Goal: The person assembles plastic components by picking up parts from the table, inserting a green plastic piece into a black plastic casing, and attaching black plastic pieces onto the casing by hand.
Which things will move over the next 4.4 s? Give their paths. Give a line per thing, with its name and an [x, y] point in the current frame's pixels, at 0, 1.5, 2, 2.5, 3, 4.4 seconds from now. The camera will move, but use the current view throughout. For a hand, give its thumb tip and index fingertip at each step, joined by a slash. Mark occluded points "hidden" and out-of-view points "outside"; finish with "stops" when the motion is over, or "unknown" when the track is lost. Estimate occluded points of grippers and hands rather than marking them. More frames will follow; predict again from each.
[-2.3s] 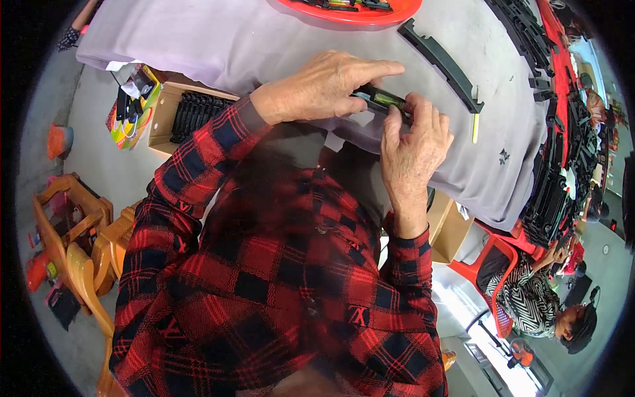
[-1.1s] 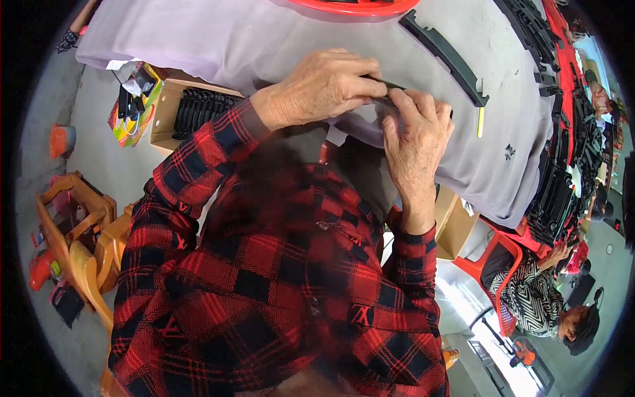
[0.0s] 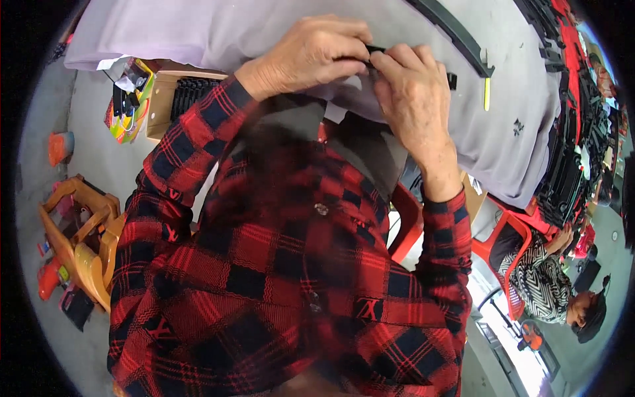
long black plastic casing with green vial: [377, 62] [379, 64] [375, 63] [384, 63] [390, 67] [394, 72]
yellow-handled screwdriver: [487, 86] [487, 86] [487, 86] [487, 86] [495, 98] [417, 67]
left hand: [357, 65]/[359, 54] [328, 75]/[341, 40] [324, 76]/[337, 39] [349, 77]/[366, 34] [371, 75]/[386, 48] [374, 77]/[392, 54]
right hand: [378, 76]/[374, 65] [350, 106]/[351, 87] [351, 102]/[352, 80] [484, 103]/[487, 100] [492, 89]/[490, 86] [473, 25]/[459, 45]

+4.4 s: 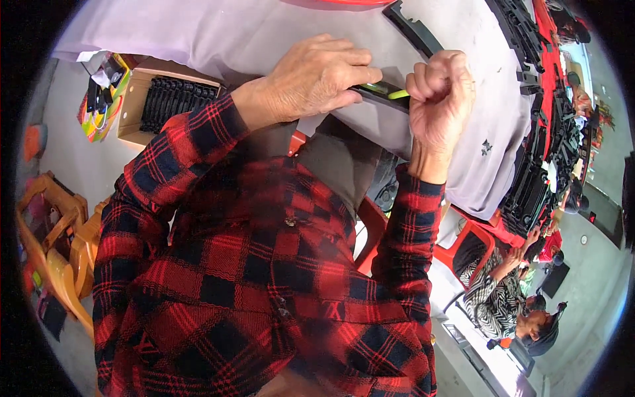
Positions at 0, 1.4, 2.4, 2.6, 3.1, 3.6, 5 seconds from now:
yellow-handled screwdriver: [400, 94] [392, 87] [392, 87] [394, 87] [386, 88] [380, 91] [451, 101]
left hand: [354, 96]/[375, 76] [357, 96]/[378, 72] [359, 89]/[379, 67] [358, 93]/[379, 69] [357, 90]/[378, 67] [359, 91]/[378, 68] [339, 89]/[348, 51]
right hand: [461, 57]/[443, 74] [494, 64]/[440, 85] [491, 64]/[443, 83] [491, 62]/[443, 85] [491, 62]/[445, 87] [471, 53]/[438, 81] [452, 104]/[457, 95]

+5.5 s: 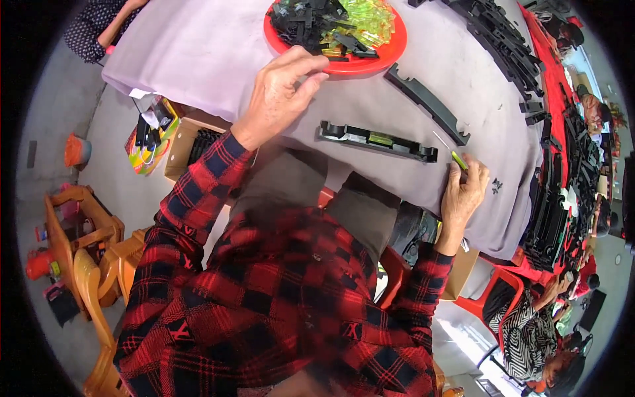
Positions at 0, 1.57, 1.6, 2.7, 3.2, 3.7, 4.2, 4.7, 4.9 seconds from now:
yellow-handled screwdriver: [455, 156] [495, 167] [495, 168] stops
small black plastic clip: hidden hidden hidden hidden [407, 88] [406, 137] [395, 140] [387, 142] [385, 143]
left hand: [319, 77]/[322, 62] [365, 50]/[373, 46] [366, 51]/[374, 47] [368, 19]/[365, 19] [399, 75]/[412, 77] [403, 130]/[409, 133] [369, 134]/[380, 113] [365, 147]/[376, 127] [367, 151]/[376, 130]
right hand: [457, 164]/[463, 157] [493, 169]/[496, 171] [493, 169]/[497, 171] [504, 167]/[515, 169] [456, 132]/[441, 129] [416, 137]/[399, 135] [431, 145]/[430, 143] [405, 138]/[403, 143] [402, 140]/[401, 145]

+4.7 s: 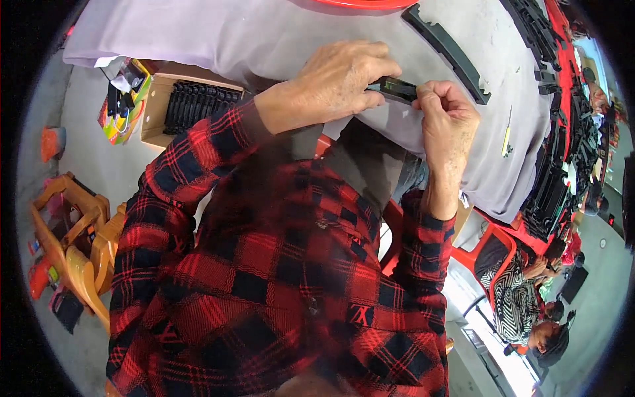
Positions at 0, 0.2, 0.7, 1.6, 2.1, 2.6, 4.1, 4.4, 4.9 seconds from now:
long black plastic casing with green vial: [391, 88] [390, 91] [399, 97] [400, 98] [403, 98] [404, 97] [403, 98] [399, 95] [393, 93]
left hand: [376, 93]/[390, 71] [378, 98]/[391, 75] [382, 101]/[399, 73] [378, 100]/[404, 65] [378, 100]/[405, 65] [378, 101]/[403, 73] [368, 109]/[396, 95] [369, 109]/[391, 97] [369, 108]/[385, 93]
right hand: [424, 87]/[420, 92] [420, 89]/[418, 94] [417, 92]/[421, 96] [419, 91]/[431, 95] [423, 94]/[433, 90] [426, 95]/[435, 88] [426, 97]/[434, 91] [417, 94]/[423, 82] [400, 91]/[397, 83]

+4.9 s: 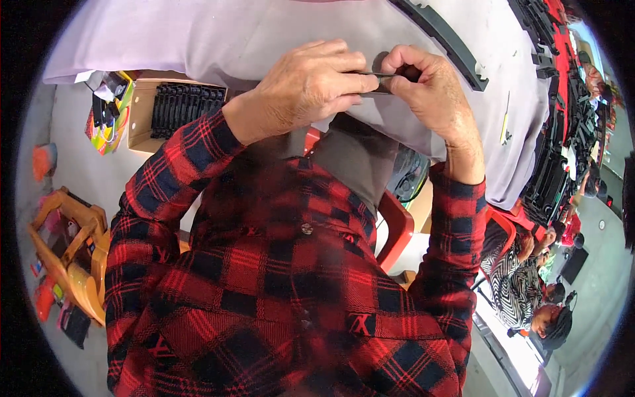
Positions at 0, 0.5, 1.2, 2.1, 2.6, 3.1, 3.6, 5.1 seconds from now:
long black plastic casing with green vial: [382, 82] [378, 84] [377, 85] [375, 82] [379, 83] [394, 84] [403, 86] [403, 86]
small black plastic clip: [384, 80] [379, 82] [378, 83] [377, 79] [380, 80] [397, 81] [407, 85] hidden
left hand: [356, 101]/[373, 84] [354, 102]/[371, 86] [350, 100]/[368, 86] [353, 97]/[367, 82] [353, 95]/[363, 80] [390, 77]/[391, 66] [394, 81]/[388, 70] [399, 84]/[400, 73]
right hand: [389, 80]/[385, 72] [386, 82]/[388, 78] [382, 81]/[383, 76] [383, 79]/[384, 74] [396, 78]/[393, 73] [402, 79]/[397, 67] [434, 84]/[440, 75] [407, 85]/[411, 82]

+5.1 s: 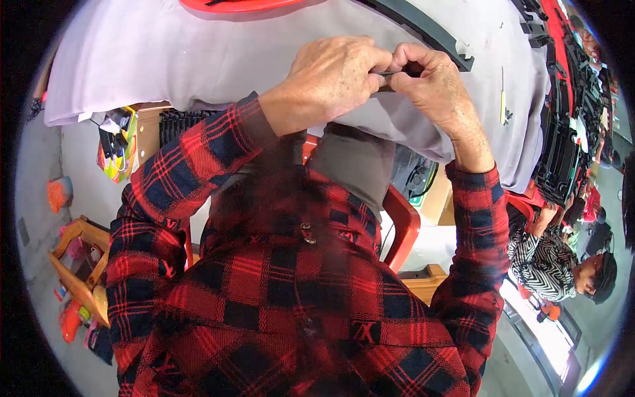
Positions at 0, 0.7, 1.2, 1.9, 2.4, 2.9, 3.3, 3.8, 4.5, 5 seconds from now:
long black plastic casing with green vial: [384, 81] [377, 85] [377, 82] [380, 82] [381, 87] [379, 83] [386, 74] [370, 82] [363, 88] [365, 84]
left hand: [378, 80]/[377, 69] [372, 84]/[380, 69] [371, 78]/[372, 68] [368, 76]/[370, 70] [371, 80]/[374, 72] [374, 81]/[382, 72] [376, 71]/[379, 67] [326, 91]/[332, 55] [322, 103]/[332, 75] [327, 103]/[332, 76]
right hand: [387, 79]/[392, 75] [380, 83]/[392, 79] [385, 79]/[393, 78] [385, 79]/[390, 75] [384, 78]/[390, 77] [384, 74]/[395, 77] [390, 68]/[394, 68] [421, 85]/[421, 68] [392, 107]/[390, 82] [398, 106]/[397, 78]

